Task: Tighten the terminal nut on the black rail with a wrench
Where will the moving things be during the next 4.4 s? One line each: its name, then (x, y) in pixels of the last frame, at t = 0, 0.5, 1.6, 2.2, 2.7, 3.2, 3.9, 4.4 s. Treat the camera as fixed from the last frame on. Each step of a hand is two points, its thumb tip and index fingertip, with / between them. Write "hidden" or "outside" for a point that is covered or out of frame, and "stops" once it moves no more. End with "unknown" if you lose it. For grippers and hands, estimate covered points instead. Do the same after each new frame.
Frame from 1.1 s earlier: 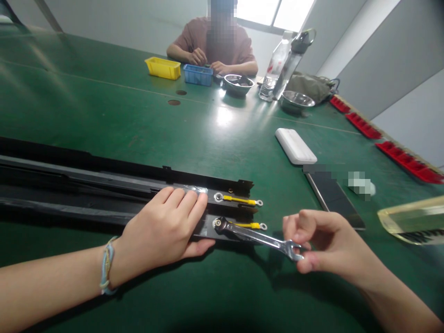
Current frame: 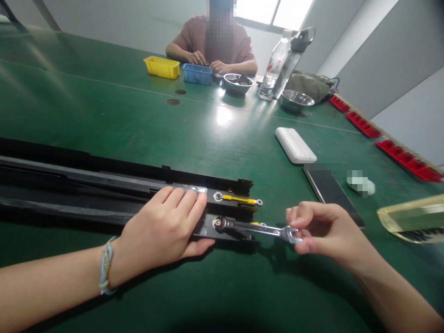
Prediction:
silver combination wrench: (258, 229) (259, 228) (262, 234) (258, 218) (262, 224) (267, 231) (260, 216) (266, 231)
left hand: (214, 235)/(202, 199) (215, 234)/(203, 198) (217, 235)/(204, 198) (216, 234)/(205, 198) (219, 234)/(206, 198) stops
right hand: (290, 250)/(297, 234) (290, 248)/(296, 233) (299, 266)/(307, 247) (285, 221)/(290, 214) (294, 240)/(304, 228) (300, 253)/(308, 239) (286, 216)/(289, 209) (298, 251)/(310, 239)

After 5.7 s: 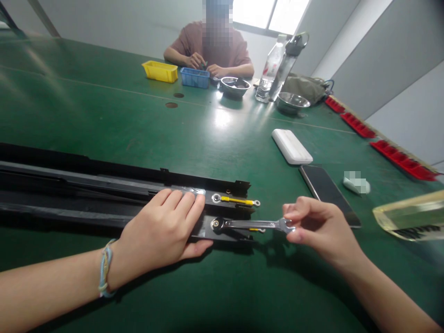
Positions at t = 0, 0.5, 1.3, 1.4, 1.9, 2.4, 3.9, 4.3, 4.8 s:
silver combination wrench: (254, 225) (257, 229) (254, 222) (255, 227) (257, 236) (254, 220) (256, 228) (252, 216) (255, 226)
right hand: (281, 237)/(292, 226) (282, 243)/(291, 232) (277, 228)/(287, 221) (280, 240)/(292, 230) (286, 269)/(303, 252) (276, 221)/(282, 215) (282, 242)/(293, 234) (274, 213)/(279, 209) (281, 239)/(295, 230)

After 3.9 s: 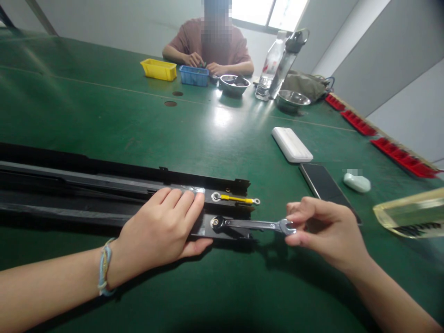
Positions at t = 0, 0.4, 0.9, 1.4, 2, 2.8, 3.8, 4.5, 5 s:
silver combination wrench: (255, 225) (251, 213) (254, 223) (256, 231) (248, 211) (252, 223) (248, 213) (251, 226) (252, 230)
right hand: (281, 239)/(293, 230) (273, 210)/(279, 205) (280, 236)/(295, 227) (284, 261)/(303, 246) (272, 209)/(279, 206) (286, 235)/(292, 225) (277, 214)/(282, 208) (281, 245)/(290, 232) (283, 258)/(294, 242)

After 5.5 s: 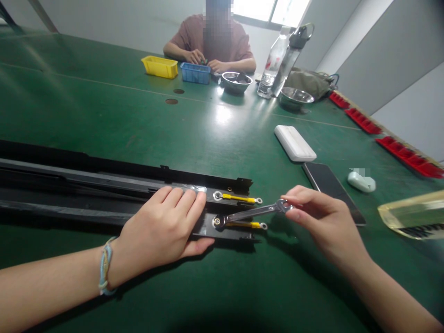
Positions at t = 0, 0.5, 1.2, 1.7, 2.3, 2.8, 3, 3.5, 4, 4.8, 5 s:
silver combination wrench: (252, 213) (258, 226) (257, 223) (250, 211) (258, 235) (254, 217) (250, 211) (257, 224) (258, 236) (252, 212) (253, 213)
right hand: (282, 211)/(286, 206) (290, 240)/(298, 229) (288, 233)/(295, 224) (278, 206)/(281, 203) (288, 270)/(302, 255) (280, 220)/(286, 213) (275, 207)/(278, 200) (288, 233)/(293, 223) (292, 277)/(307, 258) (276, 205)/(278, 201) (279, 213)/(284, 207)

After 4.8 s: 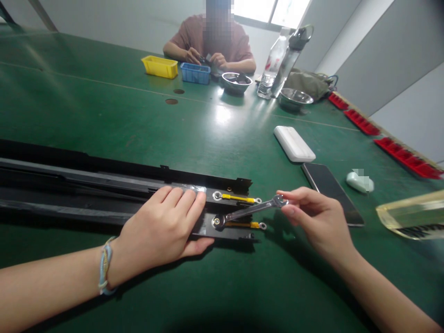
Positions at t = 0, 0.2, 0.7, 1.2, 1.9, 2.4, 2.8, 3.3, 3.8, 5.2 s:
silver combination wrench: (251, 211) (252, 212) (256, 230) (256, 226) (252, 216) (256, 226) (256, 233) (253, 218) (251, 211) (253, 224)
right hand: (274, 205)/(276, 200) (277, 212)/(282, 206) (288, 262)/(299, 245) (285, 243)/(292, 232) (276, 216)/(283, 211) (285, 245)/(296, 235) (286, 269)/(299, 251) (275, 220)/(281, 213) (274, 206)/(274, 199) (275, 234)/(283, 227)

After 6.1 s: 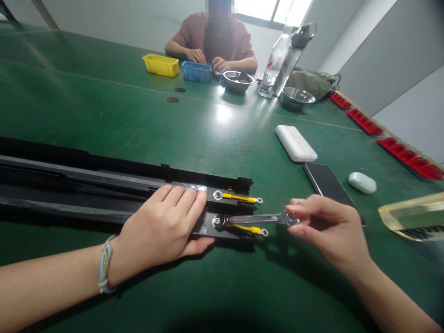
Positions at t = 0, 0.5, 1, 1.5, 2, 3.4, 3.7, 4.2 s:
silver combination wrench: (256, 219) (260, 234) (258, 223) (253, 211) (256, 228) (250, 210) (254, 218) (256, 229)
right hand: (279, 224)/(286, 217) (286, 264)/(297, 251) (282, 232)/(288, 223) (276, 204)/(277, 199) (283, 246)/(294, 235) (273, 204)/(272, 198) (275, 220)/(281, 214) (276, 248)/(293, 243)

